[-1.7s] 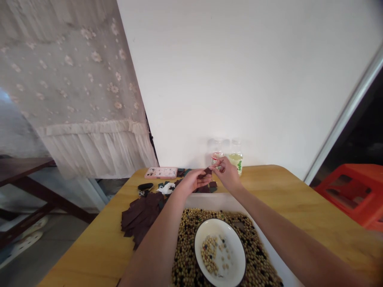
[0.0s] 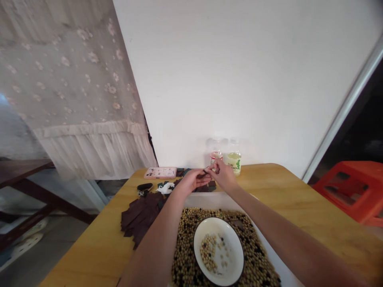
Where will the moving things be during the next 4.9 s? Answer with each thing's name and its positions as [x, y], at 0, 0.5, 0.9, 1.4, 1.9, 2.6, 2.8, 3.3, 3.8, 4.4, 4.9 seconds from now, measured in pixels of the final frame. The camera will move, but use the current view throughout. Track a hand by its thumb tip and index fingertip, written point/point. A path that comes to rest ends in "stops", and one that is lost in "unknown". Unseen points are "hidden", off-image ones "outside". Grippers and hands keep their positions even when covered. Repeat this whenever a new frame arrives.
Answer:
small dark brown fabric piece: [206, 172] [207, 170] [205, 163] [232, 213] hidden hidden hidden hidden outside outside outside
left hand: [204, 174]/[207, 172] [205, 173]/[208, 170] [204, 164]/[209, 162] [231, 213]/[235, 207] unknown
right hand: [209, 169]/[216, 169] [209, 167]/[216, 168] [209, 159]/[220, 162] [242, 208]/[272, 219] unknown

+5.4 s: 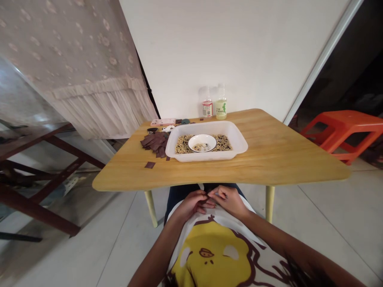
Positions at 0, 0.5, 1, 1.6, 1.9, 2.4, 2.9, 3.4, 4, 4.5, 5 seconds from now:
small dark brown fabric piece: [207, 196] [208, 196] [208, 195] [198, 144] [198, 148] [203, 177] [203, 188] stops
left hand: [209, 197]/[209, 197] [209, 197]/[208, 197] [208, 197]/[207, 198] [198, 147]/[200, 148] [200, 152]/[203, 151] [203, 180]/[207, 181] [202, 193]/[207, 194] stops
right hand: [213, 194]/[226, 199] [214, 194]/[226, 200] [213, 194]/[224, 200] [203, 145]/[217, 153] [205, 148]/[218, 158] [213, 177]/[228, 189] [212, 188]/[228, 199] [208, 189]/[223, 200] [209, 187]/[224, 197] [209, 188]/[225, 198] [211, 188]/[226, 200]

